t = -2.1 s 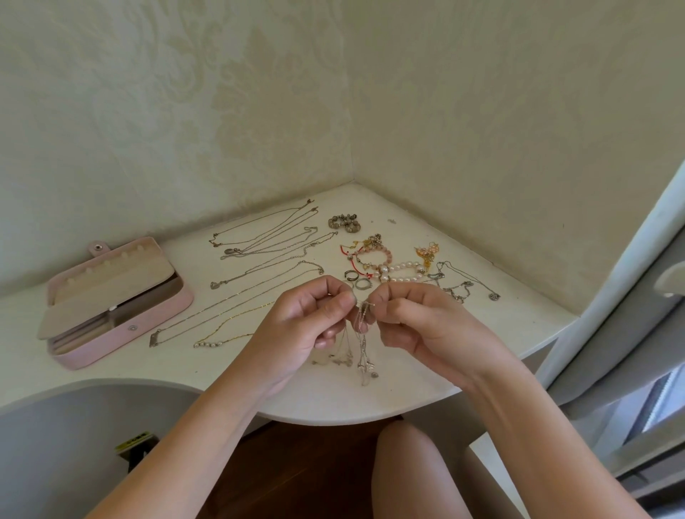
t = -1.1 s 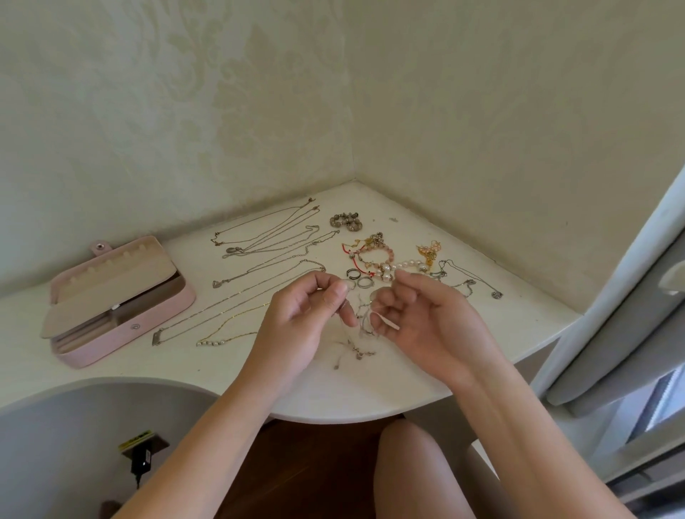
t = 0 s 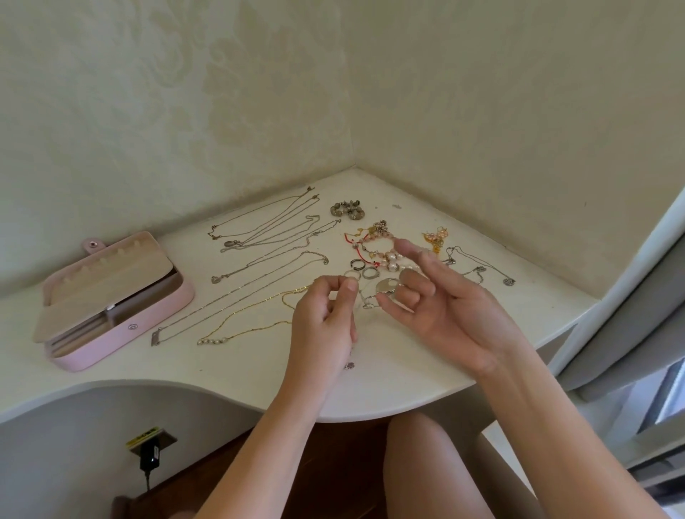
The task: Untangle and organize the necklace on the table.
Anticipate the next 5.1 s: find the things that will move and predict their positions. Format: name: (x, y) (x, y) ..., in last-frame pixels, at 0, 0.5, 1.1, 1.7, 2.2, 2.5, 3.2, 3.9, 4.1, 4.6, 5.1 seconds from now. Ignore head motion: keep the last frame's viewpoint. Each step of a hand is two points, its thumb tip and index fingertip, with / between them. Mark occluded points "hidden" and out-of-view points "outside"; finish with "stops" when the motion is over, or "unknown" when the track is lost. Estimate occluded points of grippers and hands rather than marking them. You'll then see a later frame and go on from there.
thin silver necklace with a pendant: (369, 300) (376, 314) (368, 321) (374, 311) (383, 304) (381, 304) (372, 314) (373, 329) (384, 333) (387, 289) (394, 221)
thin silver necklace with small charms: (351, 358) (365, 326) (348, 363) (358, 360) (363, 350) (355, 354) (364, 352) (364, 347) (363, 348) (355, 335) (344, 332)
left hand: (347, 276)/(357, 292) (364, 285)/(368, 299) (357, 279)/(362, 300) (365, 285)/(371, 304) (367, 286)/(372, 305) (350, 273)/(356, 291) (359, 274)/(367, 292) (366, 282)/(367, 301) (367, 282)/(370, 299) (340, 271)/(345, 291) (337, 271)/(342, 298)
right hand: (415, 256)/(392, 246) (392, 267)/(381, 274) (369, 320)/(368, 317) (382, 295)/(378, 298) (398, 276)/(396, 278) (401, 302)/(398, 306) (369, 302)/(372, 300) (356, 302)/(373, 302) (359, 311)/(367, 304) (395, 269)/(403, 298) (441, 190)/(418, 203)

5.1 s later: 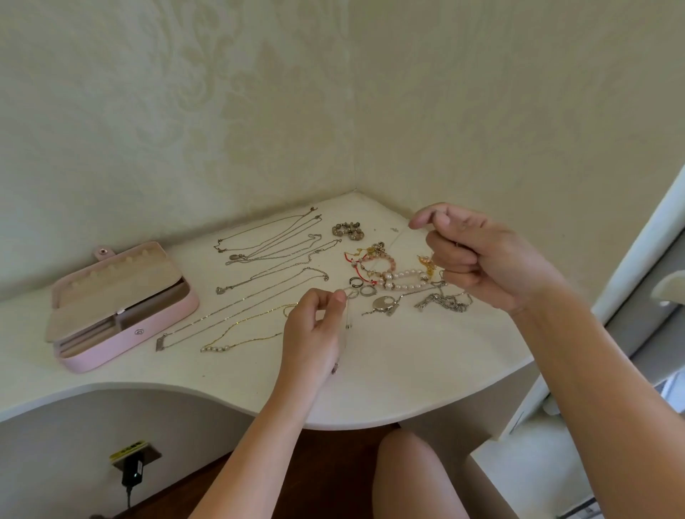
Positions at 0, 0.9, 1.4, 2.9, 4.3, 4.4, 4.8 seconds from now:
thin silver necklace with a pendant: (392, 244) (416, 184) (426, 234) (432, 310) (386, 349) stops
thin silver necklace with small charms: (341, 345) (245, 309) (247, 325) (139, 362) (308, 305) (308, 291) (303, 288)
left hand: (338, 287)/(341, 312) (219, 266)/(221, 290) (227, 282)/(237, 246) (164, 356)/(223, 361) (322, 388)/(318, 254) (318, 399)/(311, 255) (280, 342)/(270, 255)
right hand: (434, 219)/(413, 229) (460, 158)/(431, 148) (460, 220)/(422, 205) (439, 300)/(448, 266) (304, 303)/(301, 310) (306, 290)/(299, 294) (304, 291)/(302, 291)

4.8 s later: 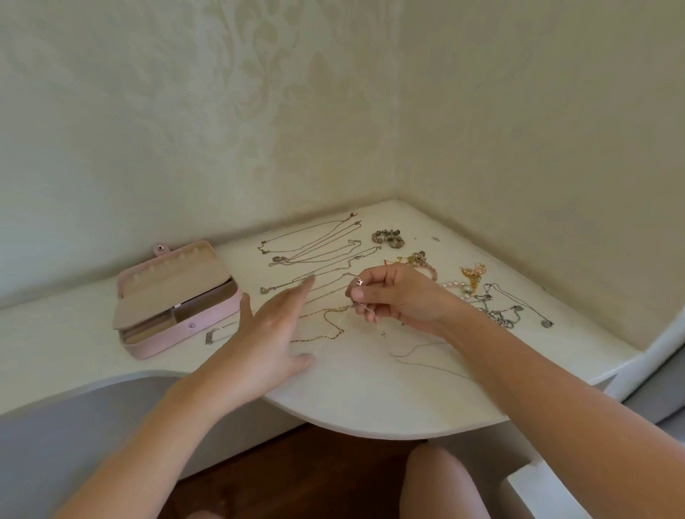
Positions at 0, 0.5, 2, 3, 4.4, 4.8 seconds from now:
thin silver necklace with small charms: (348, 294) (341, 291) (342, 276) (339, 269) (456, 372) (363, 390)
left hand: (324, 345)/(318, 260) (299, 259)/(256, 207) (354, 322)/(292, 227) (292, 247)/(283, 211) (387, 206)/(411, 220) (314, 280)/(320, 303)
right hand: (349, 297)/(347, 298) (353, 298)/(344, 293) (365, 257)/(365, 263) (353, 279)/(350, 285) (448, 282)/(415, 272) (434, 288)/(398, 278)

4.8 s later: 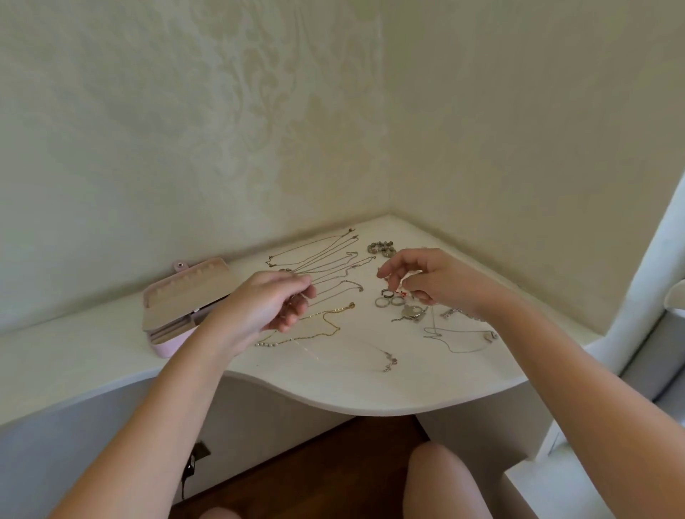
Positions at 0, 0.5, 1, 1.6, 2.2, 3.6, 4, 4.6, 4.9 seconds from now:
thin silver necklace with a pendant: (460, 338) (460, 338) (460, 338) (402, 330) (416, 329) (419, 341) stops
thin silver necklace with small charms: (345, 358) (331, 362) stops
left hand: (309, 280)/(314, 299) (368, 311)/(365, 292) (373, 291)/(374, 314) (319, 301)/(314, 326) (313, 311)/(319, 324) (461, 347)/(475, 318) (463, 359)/(474, 326) (431, 316)/(445, 313) (429, 302)/(440, 290)
right hand: (413, 285)/(381, 277) (386, 293)/(369, 274) (389, 291)/(379, 291) (444, 342)/(439, 342) (450, 331)/(438, 318) (525, 314)/(519, 294) (482, 304)/(459, 286) (465, 309)/(468, 305) (452, 291)/(457, 300)

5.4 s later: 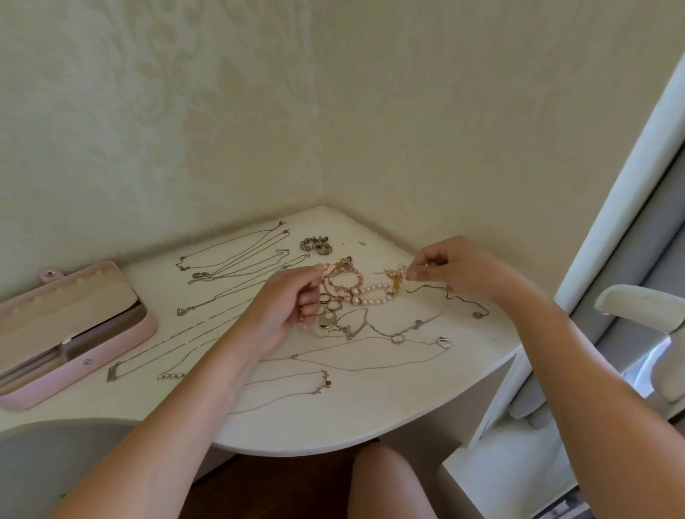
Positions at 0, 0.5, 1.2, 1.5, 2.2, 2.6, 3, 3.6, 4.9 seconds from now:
long shiny silver chain necklace: (366, 305) (305, 265) (280, 299) (278, 263) (302, 266) (292, 268) (273, 271) (251, 280) (254, 281)
left hand: (324, 269)/(311, 288) (193, 254)/(181, 272) (224, 254)/(242, 265) (259, 227)/(275, 235) (295, 248)/(306, 256) (284, 262)/(287, 269) (258, 266)/(267, 269) (238, 300)/(239, 301) (275, 267)/(269, 277)
right hand: (402, 275)/(408, 281) (418, 250)/(421, 264) (421, 273)/(428, 285) (431, 275)/(447, 287) (382, 325)/(384, 321) (374, 311)/(364, 314) (362, 315)/(355, 322) (355, 327)/(355, 326) (271, 292)/(265, 273)

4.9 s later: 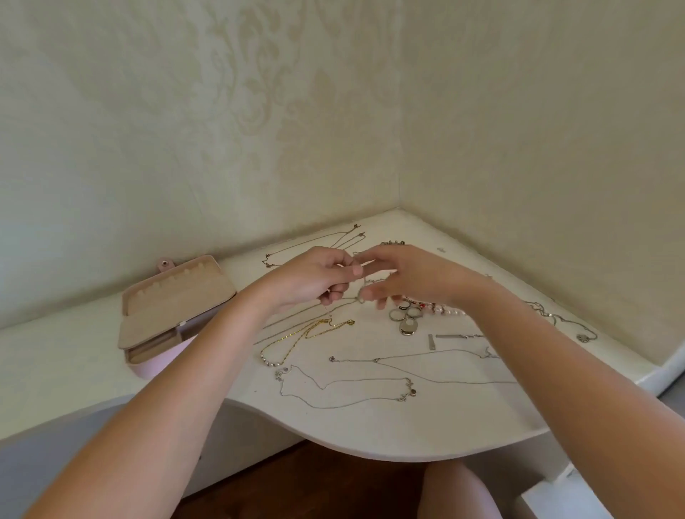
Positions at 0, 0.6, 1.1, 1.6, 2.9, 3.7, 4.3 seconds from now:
long shiny silver chain necklace: (364, 285) (375, 276) (399, 278) (390, 286) (399, 306) (407, 297) (400, 306)
left hand: (363, 270)/(358, 280) (352, 265)/(369, 264) (391, 259)/(410, 245) (371, 283)/(396, 270) (416, 258)/(431, 242) (423, 256)/(426, 267) (424, 278)/(425, 285)
right hand: (359, 295)/(352, 276) (381, 252)/(378, 260) (386, 239)/(383, 250) (366, 250)/(363, 259) (426, 259)/(423, 244) (421, 257)/(428, 255) (422, 273)/(428, 275)

